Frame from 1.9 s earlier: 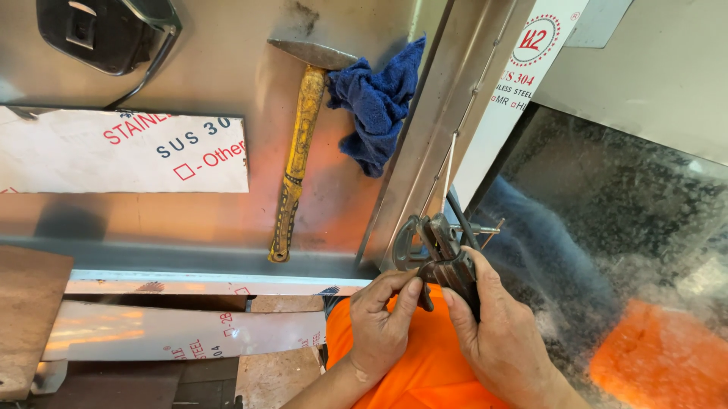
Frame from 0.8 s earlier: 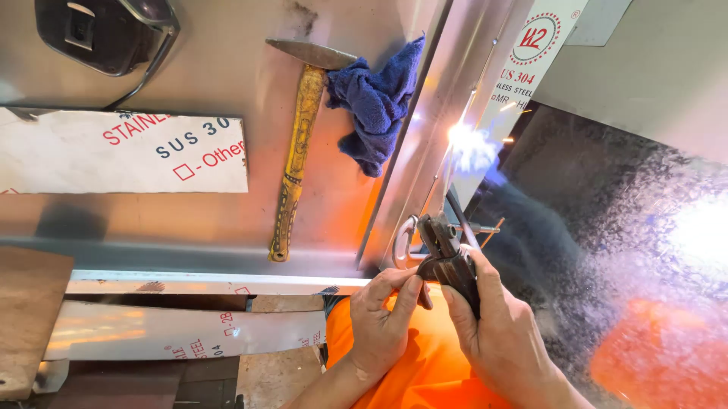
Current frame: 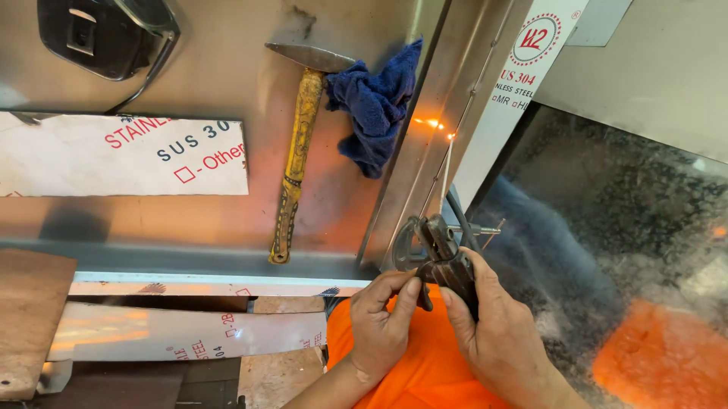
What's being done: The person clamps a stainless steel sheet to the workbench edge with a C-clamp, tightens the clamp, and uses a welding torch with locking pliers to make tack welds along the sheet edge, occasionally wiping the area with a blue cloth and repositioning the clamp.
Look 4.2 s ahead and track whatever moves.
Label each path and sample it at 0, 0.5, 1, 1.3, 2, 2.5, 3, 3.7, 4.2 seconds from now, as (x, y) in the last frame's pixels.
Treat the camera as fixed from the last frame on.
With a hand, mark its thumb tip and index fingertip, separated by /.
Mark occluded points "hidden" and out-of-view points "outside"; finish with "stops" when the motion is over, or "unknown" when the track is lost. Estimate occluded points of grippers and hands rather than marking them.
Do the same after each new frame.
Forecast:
black welding electrode holder with rod: (448, 264) (449, 262) (468, 322) (490, 319) (496, 342) (466, 350) (432, 337) stops
blue cloth: (373, 107) (373, 107) (373, 107) (373, 107) (450, 129) (432, 136) stops
left hand: (416, 282)/(419, 275) (416, 280)/(421, 273) (432, 332)/(429, 332) (401, 134)/(368, 100) (419, 165)/(452, 144) (413, 344)/(417, 333) (411, 352)/(417, 345) (408, 347)/(416, 340) (409, 346)/(418, 341)
right hand: (448, 293)/(467, 247) (451, 290)/(468, 245) (475, 346)/(489, 295) (492, 352)/(506, 307) (496, 369)/(510, 324) (470, 374)/(485, 321) (434, 366)/(455, 310) stops

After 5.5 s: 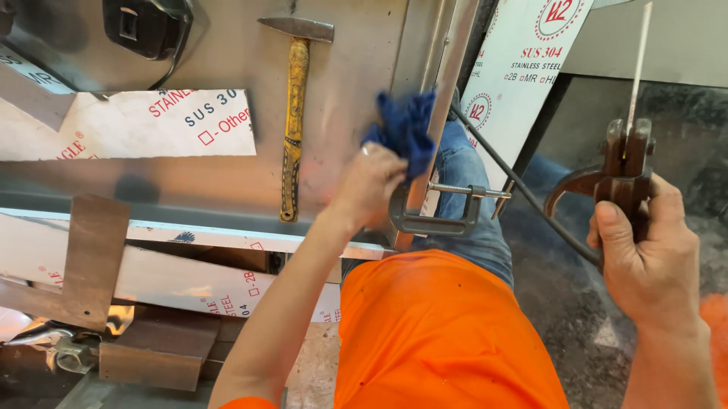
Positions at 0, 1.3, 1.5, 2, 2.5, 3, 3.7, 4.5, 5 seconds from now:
black welding electrode holder with rod: (622, 182) outside (504, 5) stops
blue cloth: (405, 128) (401, 132) (407, 126) (395, 129) (372, 113) stops
metal C-clamp: (433, 223) (433, 223) (433, 223) (457, 218) (450, 235) (450, 235) (434, 202) (434, 228) (429, 254)
left hand: (399, 173)/(404, 163) (412, 175)/(407, 165) (405, 156)/(402, 146) (402, 174)/(390, 162) (391, 211)/(387, 208) (420, 242)/(432, 241) (430, 212)/(442, 211) (453, 214)/(450, 207) (461, 264)/(452, 273)
right hand: (599, 206)/(623, 180) (493, 39)/(497, 3) (509, 69)/(511, 44) (490, 209)/(487, 190) (429, 146)/(421, 125) (418, 132)/(423, 122) (503, 199)/(510, 187) (440, 210)/(450, 198) (407, 232)/(421, 218)

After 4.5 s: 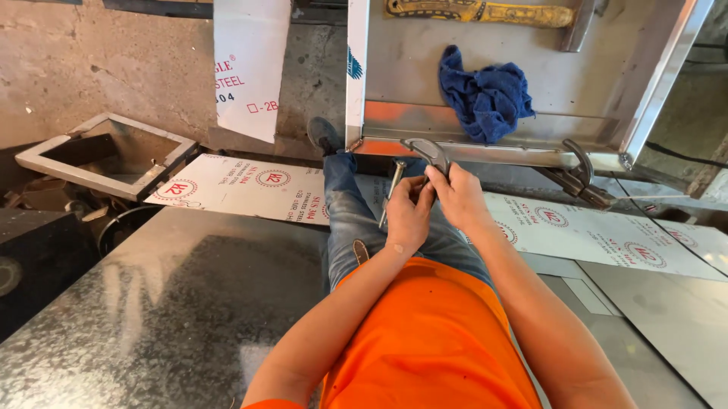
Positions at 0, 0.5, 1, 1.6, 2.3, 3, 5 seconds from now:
metal C-clamp: (423, 168) (397, 169) (403, 166) (402, 167) (404, 168) (405, 167) (420, 165)
left hand: (430, 183)/(428, 180) (354, 204)/(337, 199) (359, 206)/(362, 209) (361, 233)/(350, 238) (381, 231)/(383, 252) (388, 242)/(371, 228) (408, 162)/(399, 155)
right hand: (431, 170)/(436, 178) (403, 143)/(411, 155) (405, 142)/(412, 156) (406, 145)/(425, 165) stops

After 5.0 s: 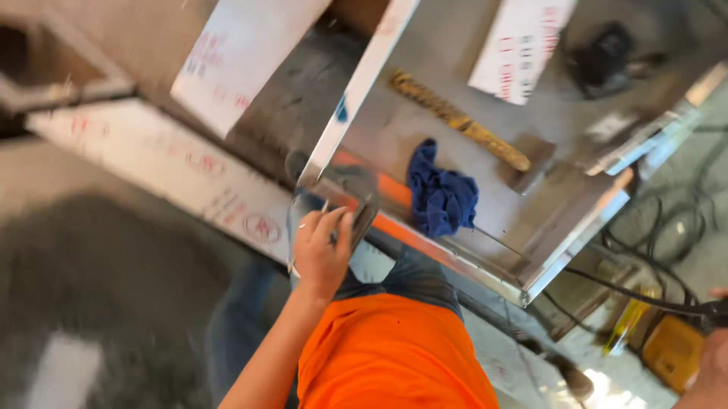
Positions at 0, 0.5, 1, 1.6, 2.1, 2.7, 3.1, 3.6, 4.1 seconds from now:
black welding electrode holder with rod: hidden (443, 223) (416, 184) (418, 175) (421, 174) stops
left hand: (351, 218)/(345, 207) (436, 293)/(432, 256) (423, 255)/(417, 221) (424, 243)/(419, 214) (427, 243)/(419, 213) (428, 241)/(419, 212) stops

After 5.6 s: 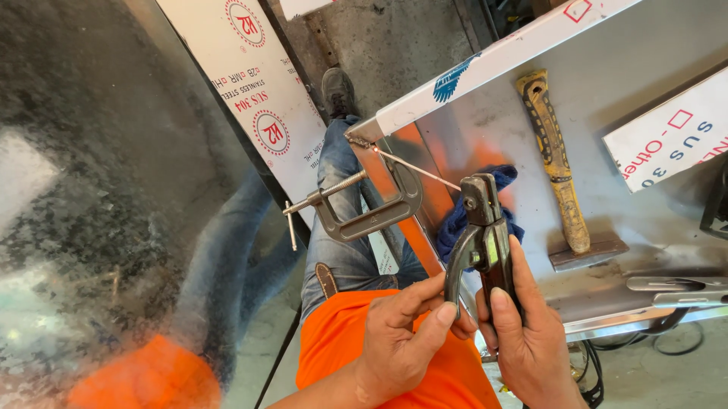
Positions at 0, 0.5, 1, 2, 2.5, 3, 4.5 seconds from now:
black welding electrode holder with rod: (488, 240) (488, 241) (488, 246) (473, 250) (472, 249) (472, 248) (614, 368)
blue cloth: (457, 220) (457, 220) (457, 220) (457, 220) (457, 220) (457, 220) (475, 235)
left hand: (447, 311)/(458, 273) (446, 310)/(456, 273) (443, 311)/(455, 284) (432, 300)/(441, 294) (430, 302)/(439, 297) (431, 300)/(440, 294) (431, 231)/(458, 222)
right hand: (498, 296)/(513, 243) (498, 297)/(514, 243) (498, 303)/(517, 251) (484, 303)/(501, 251) (484, 303)/(503, 254) (483, 302)/(501, 251) (584, 349)/(611, 354)

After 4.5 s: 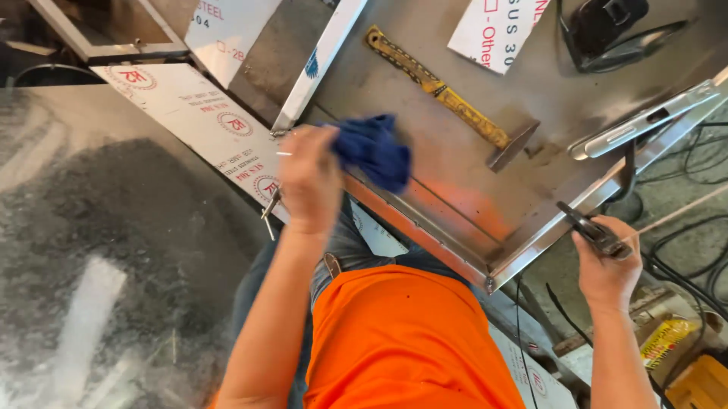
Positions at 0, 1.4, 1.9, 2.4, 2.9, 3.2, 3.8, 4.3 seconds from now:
black welding electrode holder with rod: (601, 236) (586, 229) (586, 229) (586, 229) (586, 229) (586, 229) (586, 229) (585, 222)
blue cloth: (372, 150) (297, 118) (297, 118) (297, 118) (297, 118) (297, 118) (297, 118) (303, 107)
metal C-clamp: hidden (309, 189) (307, 188) (329, 197) (326, 200) (326, 202) (332, 195) (332, 195)
left hand: (325, 153)/(330, 132) (283, 207)/(262, 198) (272, 217)/(258, 202) (277, 196)/(294, 208) (275, 222)/(274, 217) (278, 230)/(273, 224) (274, 204)/(256, 202) (298, 132)/(291, 122)
right hand: (572, 236)/(596, 226) (537, 261)/(549, 253) (327, 151)/(342, 151) (343, 161)/(354, 164) (348, 166)/(358, 170) (350, 167)/(361, 171) (512, 267)/(524, 265) (567, 233)/(581, 223)

